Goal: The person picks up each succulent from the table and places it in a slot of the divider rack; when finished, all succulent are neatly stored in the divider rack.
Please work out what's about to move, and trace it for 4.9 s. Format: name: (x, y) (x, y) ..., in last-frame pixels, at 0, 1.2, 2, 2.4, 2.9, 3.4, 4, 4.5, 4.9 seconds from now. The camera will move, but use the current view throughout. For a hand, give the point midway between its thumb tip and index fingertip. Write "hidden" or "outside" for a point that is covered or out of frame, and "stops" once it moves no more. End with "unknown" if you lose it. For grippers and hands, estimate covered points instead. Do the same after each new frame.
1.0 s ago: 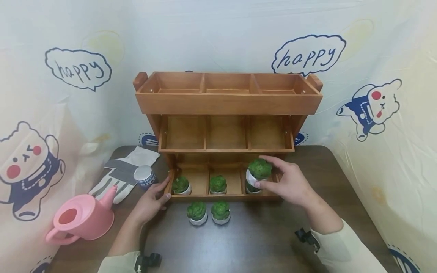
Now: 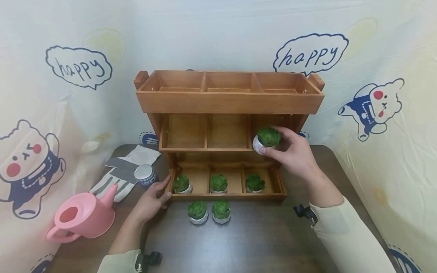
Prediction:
right hand: (259, 138) (258, 137) (267, 141) (269, 148) (260, 160) (248, 176) (232, 193) (222, 207) (217, 211)

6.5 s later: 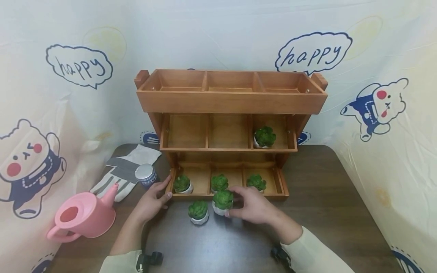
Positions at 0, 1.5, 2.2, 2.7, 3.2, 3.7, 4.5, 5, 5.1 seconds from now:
green succulent in white pot: (223, 202) (222, 161) (221, 140) (218, 134) (218, 137) stops
right hand: (218, 204) (218, 163) (217, 144) (215, 137) (216, 138) (216, 138) (224, 141) (225, 150) (225, 153)

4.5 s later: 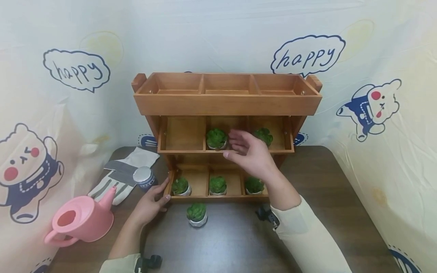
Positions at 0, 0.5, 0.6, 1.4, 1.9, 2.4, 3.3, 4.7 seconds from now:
right hand: (221, 143) (222, 152) (223, 155) (212, 176) (204, 188) (197, 202) (192, 214) (188, 208)

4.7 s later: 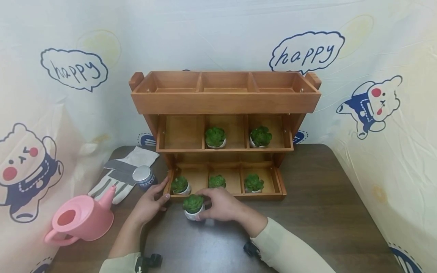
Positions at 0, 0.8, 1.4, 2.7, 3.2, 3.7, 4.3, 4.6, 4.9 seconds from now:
green succulent in white pot: (194, 207) (185, 187) (180, 174) (167, 140) (167, 136) (168, 139) stops
right hand: (188, 207) (180, 188) (175, 175) (163, 139) (163, 136) (165, 137) (168, 138) stops

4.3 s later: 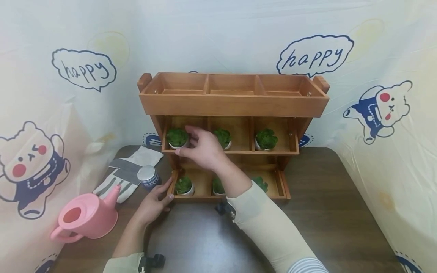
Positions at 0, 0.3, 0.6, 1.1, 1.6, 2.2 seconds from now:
right hand: (174, 139) (173, 139) (174, 140) (184, 151) (194, 161) (215, 171)

